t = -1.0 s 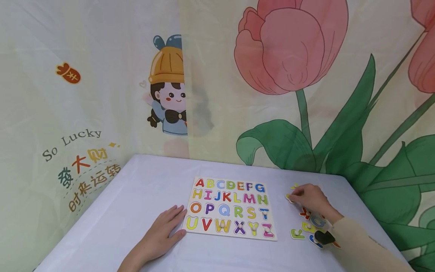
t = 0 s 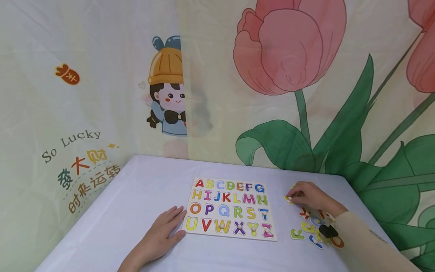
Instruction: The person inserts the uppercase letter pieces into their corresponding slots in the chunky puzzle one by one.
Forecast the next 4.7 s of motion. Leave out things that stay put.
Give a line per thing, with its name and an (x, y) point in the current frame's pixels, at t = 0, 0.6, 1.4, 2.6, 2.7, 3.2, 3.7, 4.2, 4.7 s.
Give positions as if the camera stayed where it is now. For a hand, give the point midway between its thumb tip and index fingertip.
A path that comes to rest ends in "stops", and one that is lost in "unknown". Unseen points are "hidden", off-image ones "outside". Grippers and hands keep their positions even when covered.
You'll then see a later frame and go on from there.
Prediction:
yellow letter S piece: (290, 199) (289, 200) (256, 212) (251, 213) stops
right hand: (287, 200) (287, 200) (255, 212) (248, 214) (248, 214) (247, 214) (252, 214) (288, 196) (308, 196)

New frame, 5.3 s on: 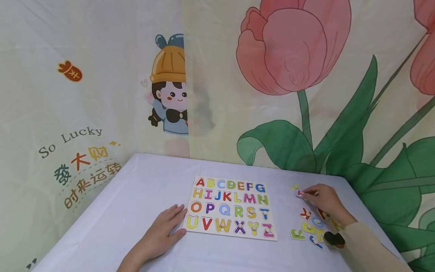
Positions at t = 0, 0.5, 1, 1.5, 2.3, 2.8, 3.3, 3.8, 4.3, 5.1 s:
pink letter I piece: (301, 194) (288, 203) (288, 203) (288, 204) (275, 205) (249, 209) (219, 200) (208, 195) stops
right hand: (302, 196) (287, 204) (289, 201) (289, 204) (273, 205) (246, 209) (217, 200) (205, 195) (205, 195) (208, 193)

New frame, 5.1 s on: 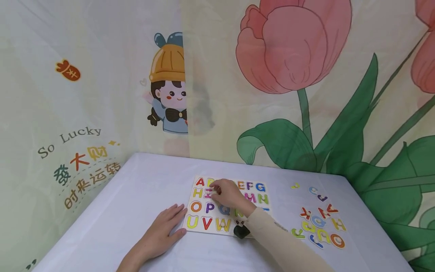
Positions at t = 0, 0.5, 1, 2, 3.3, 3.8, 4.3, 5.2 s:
red letter K piece: (306, 213) (306, 213) (306, 214) (300, 208) (293, 210) (292, 210) (267, 199) (227, 195)
right hand: (208, 192) (255, 193) (303, 213) (301, 211) (290, 212) (290, 210) (264, 200) (224, 195)

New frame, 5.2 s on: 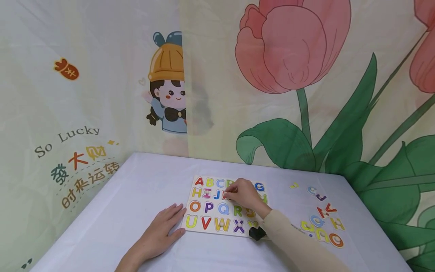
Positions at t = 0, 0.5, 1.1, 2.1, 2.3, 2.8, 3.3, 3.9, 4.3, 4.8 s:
right hand: (223, 195) (221, 194) (227, 194) (298, 229) (302, 232) (296, 233) (294, 233) (292, 235) stops

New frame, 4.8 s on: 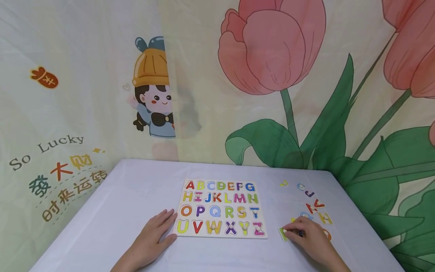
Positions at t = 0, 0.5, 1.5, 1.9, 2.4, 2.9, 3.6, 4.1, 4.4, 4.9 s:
green letter R piece: (284, 233) (283, 232) (237, 213) (229, 212) stops
yellow letter B piece: (297, 223) (297, 223) (297, 223) (297, 223) (297, 223) (297, 223) (297, 223) (294, 222) (288, 224) (284, 225)
right hand: (282, 234) (281, 232) (235, 214) (227, 212) (226, 212) (245, 209) (298, 224) (294, 225) (287, 224) (280, 227)

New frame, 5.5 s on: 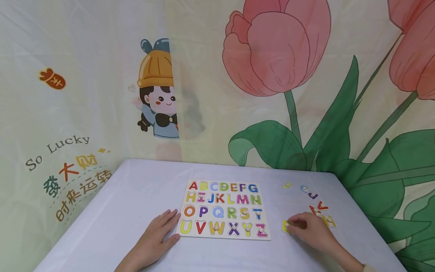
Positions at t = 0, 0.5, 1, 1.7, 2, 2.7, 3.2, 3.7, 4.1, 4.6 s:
yellow letter B piece: (286, 226) (285, 226) (268, 216) (214, 190) (205, 187) stops
right hand: (286, 227) (284, 228) (266, 216) (212, 190) (204, 186) (200, 185) (203, 186) (252, 201) (298, 212) (309, 220)

